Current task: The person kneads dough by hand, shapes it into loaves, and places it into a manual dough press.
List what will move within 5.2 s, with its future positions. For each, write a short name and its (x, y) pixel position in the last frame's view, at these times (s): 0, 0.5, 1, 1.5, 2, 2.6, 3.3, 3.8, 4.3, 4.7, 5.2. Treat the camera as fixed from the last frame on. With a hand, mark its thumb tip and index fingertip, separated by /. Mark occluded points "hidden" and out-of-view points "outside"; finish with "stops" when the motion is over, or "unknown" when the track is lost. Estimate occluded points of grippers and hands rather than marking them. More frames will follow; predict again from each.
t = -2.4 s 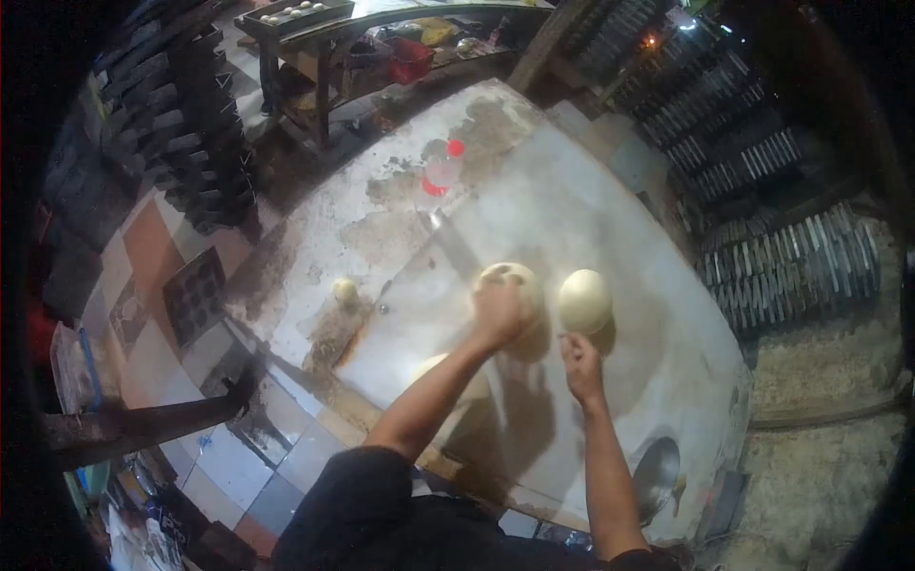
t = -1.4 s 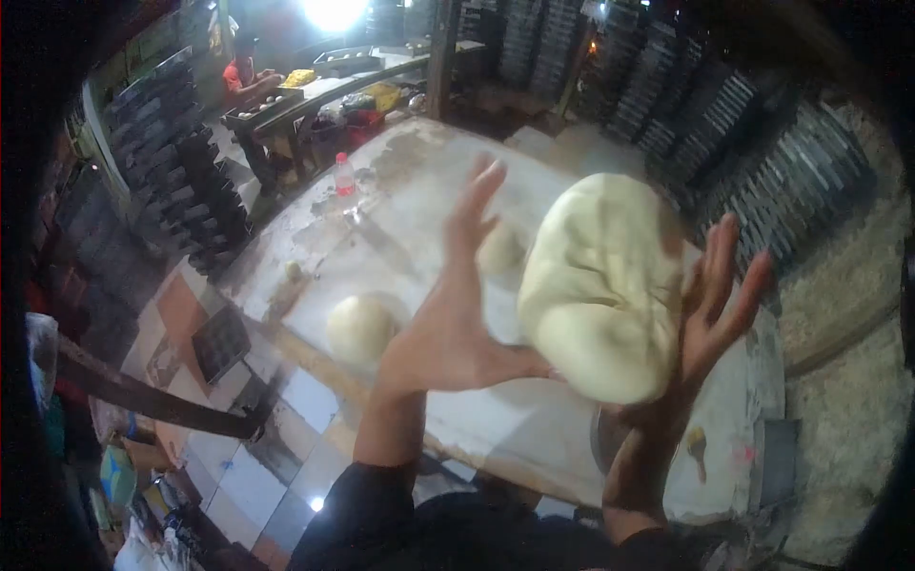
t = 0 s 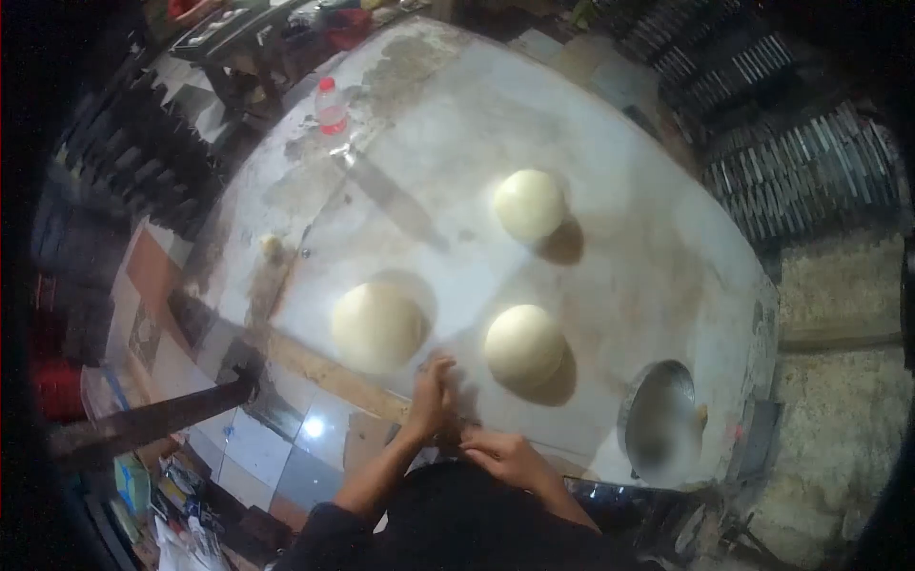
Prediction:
large dough ball: (523, 344) (520, 352) (512, 399) (516, 383) (710, 457) (679, 427) (669, 427) (663, 415) stops
round metal pan: (659, 418) (659, 418) (659, 418) (659, 418) (659, 418) (659, 418) (659, 418) (659, 418) (664, 416) (670, 417) (681, 424)
left hand: (462, 378)/(463, 359) (541, 312)/(536, 312) (514, 381)/(499, 360) (513, 355)/(511, 361) (724, 394)/(725, 366) (674, 437)/(683, 419) (689, 421)/(685, 414) (674, 426)/(676, 406) (655, 469)/(657, 447) (664, 464)/(662, 449) (675, 458)/(669, 444)
right hand: (486, 435)/(485, 426) (554, 326)/(545, 316) (545, 388)/(541, 372) (558, 375)/(531, 373) (737, 475)/(725, 450) (696, 443)/(703, 425) (702, 415)/(692, 404) (687, 399)/(679, 394) (683, 394)/(670, 386) (682, 412)/(675, 398) (701, 446)/(710, 436)

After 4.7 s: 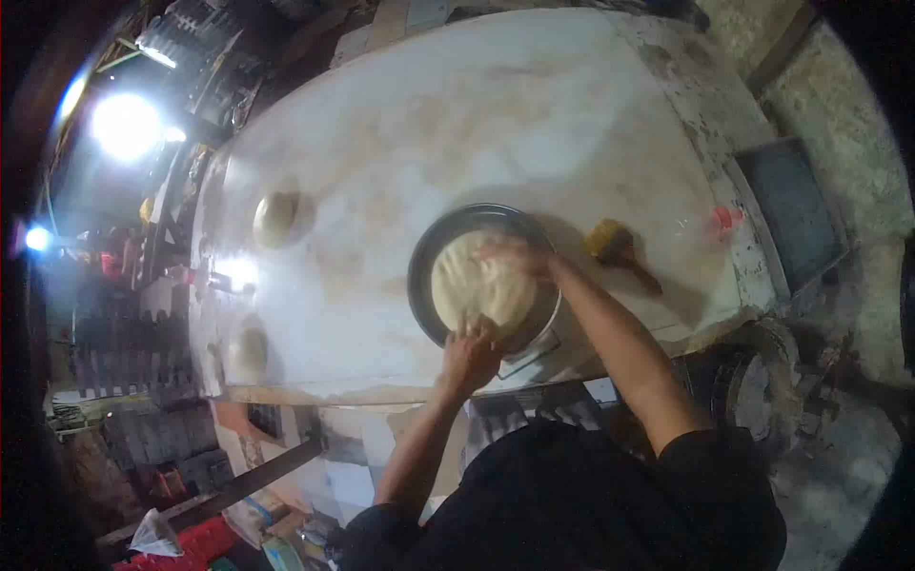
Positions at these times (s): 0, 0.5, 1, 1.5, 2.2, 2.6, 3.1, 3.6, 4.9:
large dough ball: (485, 283) (485, 279) (478, 288) (478, 288) (478, 288) (478, 288) (478, 288) (480, 333) (664, 411)
round metal pan: (483, 280) (495, 280) (467, 286) (484, 282) (484, 282) (484, 282) (484, 282) (481, 334) (686, 415)
wooden-handled pastry brush: (620, 251) (618, 251) (500, 271) (461, 271) (503, 298) (488, 266) (607, 262) (601, 255) (601, 255)
left hand: (504, 348)/(492, 328) (529, 329)/(517, 313) (477, 371)/(470, 344) (384, 395)/(389, 376) (498, 433)/(504, 415) (479, 428)/(482, 418) (420, 370)/(411, 347) (444, 411)/(446, 394) (681, 373)/(678, 367)
right hand: (490, 263)/(490, 249) (629, 280)/(640, 256) (489, 289)/(492, 271) (450, 303)/(451, 293) (511, 332)/(501, 313) (490, 287)/(488, 281) (577, 290)/(594, 284) (543, 395)/(541, 380) (634, 444)/(632, 437)

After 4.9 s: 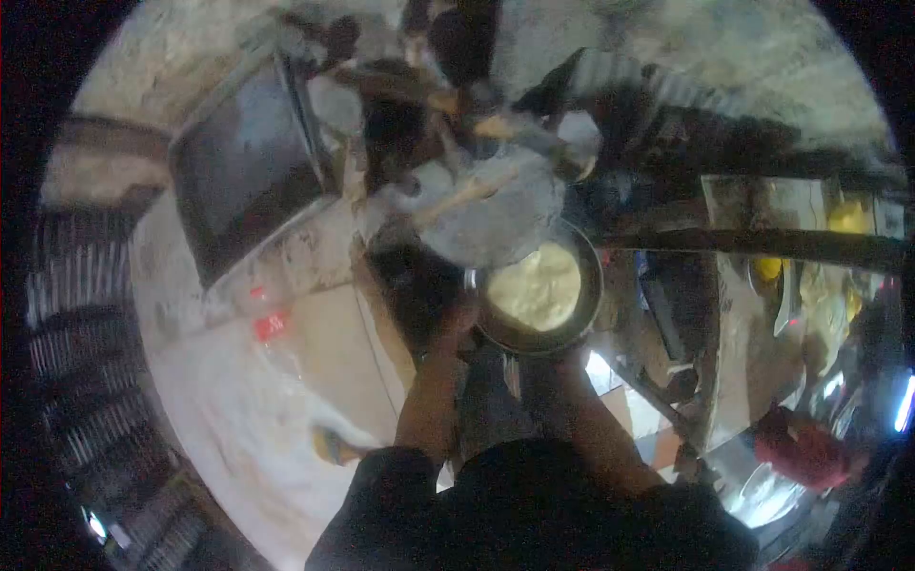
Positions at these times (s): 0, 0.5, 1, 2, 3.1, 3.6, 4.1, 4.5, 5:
round metal pan: (535, 287) (512, 235) (509, 258) stops
long metal dough press lever: hidden hidden hidden (658, 264) (584, 266) (576, 259) (586, 226) (619, 242) (661, 257)
short metal dough press handle: (379, 83) (359, 164) (367, 178) (419, 160) (389, 144) (389, 144) (389, 144) (389, 144) (423, 137)
left hand: (477, 299)/(472, 295) (391, 154)/(379, 126) (414, 174)/(375, 165) (414, 195)/(391, 190) (615, 395)/(602, 380) (620, 437)/(596, 408) (605, 386)/(605, 367) (574, 434)/(574, 409) (411, 164)/(390, 137)
right hand: (573, 326)/(566, 320) (551, 242)/(550, 245) outside (639, 443)/(649, 441) (607, 394)/(589, 374) (591, 388)/(575, 371) (590, 368)/(591, 350) (630, 435)/(624, 417) (648, 466)/(672, 463)

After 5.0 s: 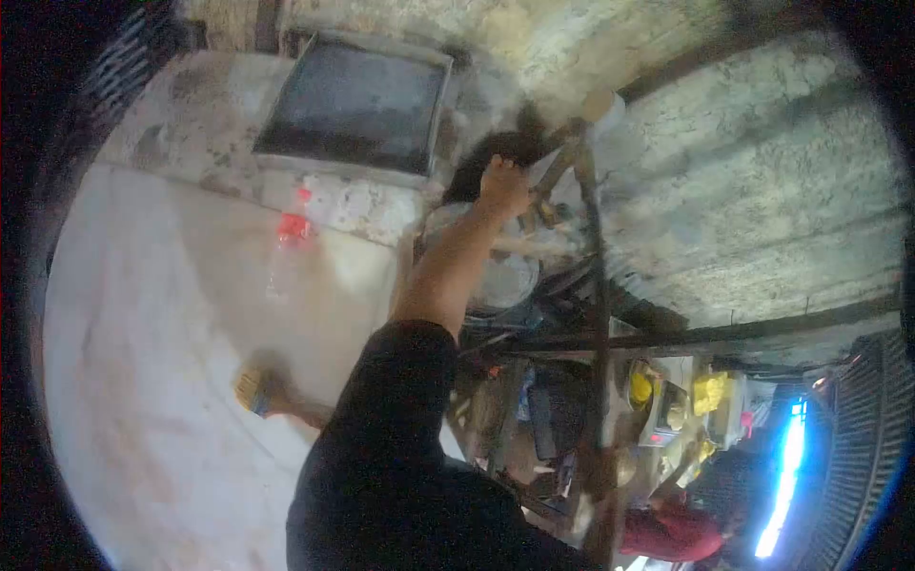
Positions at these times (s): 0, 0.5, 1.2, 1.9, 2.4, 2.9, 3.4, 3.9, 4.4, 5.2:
large dough ball: hidden hidden hidden hidden (467, 364) (379, 531) outside hidden hidden hidden
round metal pan: (503, 297) (500, 294) (497, 291) (482, 299) (481, 364) (393, 559) hidden hidden outside outside
wooden-handled pastry brush: (272, 395) (272, 395) (272, 395) (272, 395) (272, 395) (272, 395) (272, 395) (272, 395) (272, 395) (310, 390)
long metal dough press lever: (600, 321) (662, 133) (629, 101) hidden hidden hidden hidden hidden hidden hidden
left hand: (525, 198)/(519, 178) (540, 207)/(525, 181) (417, 491)/(415, 485) (431, 494)/(429, 494) (431, 383)/(420, 373) outside/(323, 551) outside outside outside outside
right hand: (592, 445)/(603, 453) (787, 143)/(790, 154) (518, 321)/(505, 332) (492, 322)/(481, 317) (538, 364)/(525, 362) (535, 536)/(546, 552) unknown

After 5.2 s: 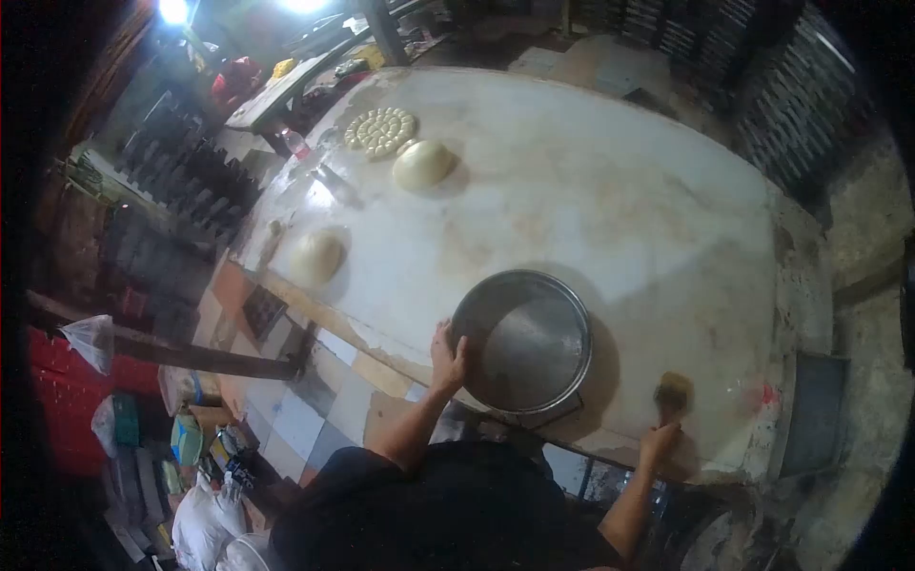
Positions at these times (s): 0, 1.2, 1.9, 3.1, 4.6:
large dough ball: (423, 166) (423, 166) (423, 166) (418, 210) (363, 441)
round metal pan: (520, 341) (557, 337) stops
wooden-handled pastry brush: (671, 401) (565, 356) (686, 379) stops
left hand: (465, 339)/(450, 320) (462, 324)/(463, 302) (421, 296)/(428, 275) (388, 186)/(403, 198) (370, 379)/(374, 356)
right hand: (658, 426)/(674, 421) (563, 351)/(562, 345) (495, 316)/(491, 314) (419, 186)/(418, 195) (376, 359)/(388, 350)

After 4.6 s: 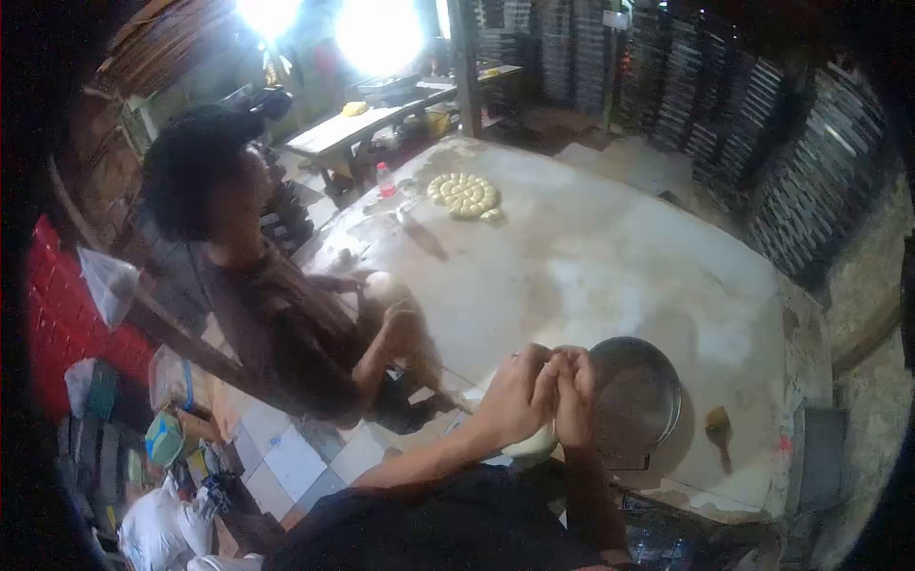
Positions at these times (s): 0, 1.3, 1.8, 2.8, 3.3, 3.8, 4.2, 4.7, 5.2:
large dough ball: (526, 440) (520, 321) (509, 381) (564, 376) (639, 376) (633, 388) stops
left hand: (558, 373)/(552, 358) (525, 297)/(528, 303) (500, 364)/(500, 357) (562, 317)/(564, 325) (596, 373)/(592, 375) (636, 388)/(635, 360) (639, 395)/(644, 366) (627, 387)/(639, 366) (628, 407)/(643, 388)
right hand: (556, 360)/(556, 358) (548, 306)/(546, 306) (520, 366)/(518, 361) (599, 385)/(575, 386) (626, 388)/(637, 364) (638, 382)/(652, 363) (623, 388)/(647, 365) (636, 387)/(645, 367) (711, 399)/(715, 394)

